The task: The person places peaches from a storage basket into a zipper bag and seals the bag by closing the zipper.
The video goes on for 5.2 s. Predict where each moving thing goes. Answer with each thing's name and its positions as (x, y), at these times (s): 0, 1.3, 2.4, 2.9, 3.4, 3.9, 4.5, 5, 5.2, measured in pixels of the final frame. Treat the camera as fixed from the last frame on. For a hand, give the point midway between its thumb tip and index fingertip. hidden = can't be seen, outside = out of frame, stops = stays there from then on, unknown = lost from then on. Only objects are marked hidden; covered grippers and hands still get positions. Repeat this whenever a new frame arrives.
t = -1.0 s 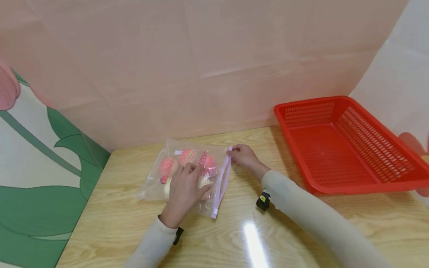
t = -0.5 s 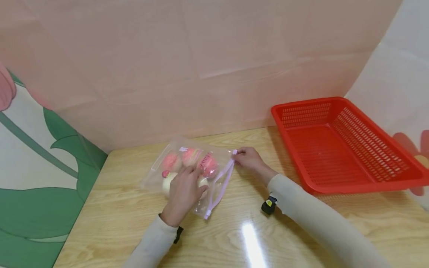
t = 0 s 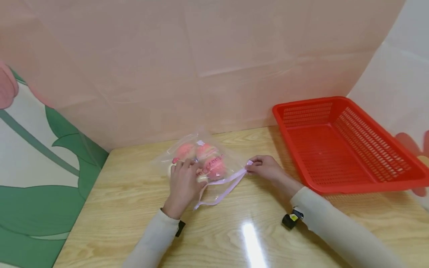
clear zipper bag of toy peaches: (200, 167) (219, 163) (219, 160) stops
left hand: (213, 176) (213, 171) (198, 185) (197, 181) (197, 184) (197, 186) (195, 189) (194, 193) (194, 192)
right hand: (254, 167) (272, 179) (270, 174) (273, 173) (266, 174) (259, 173) (208, 186) (193, 191) (192, 193)

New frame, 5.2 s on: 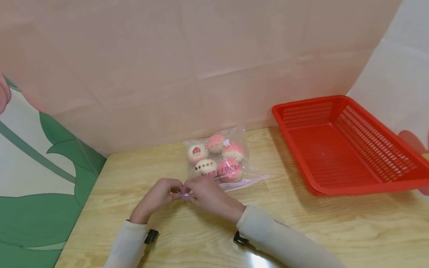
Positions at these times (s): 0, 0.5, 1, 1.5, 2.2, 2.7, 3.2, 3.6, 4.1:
left hand: (193, 197) (193, 198) (192, 197) (193, 195) (198, 194) (196, 191) stops
right hand: (191, 197) (193, 196) (200, 196) (201, 191) (200, 193) (206, 189) (207, 188) (207, 188) (212, 188)

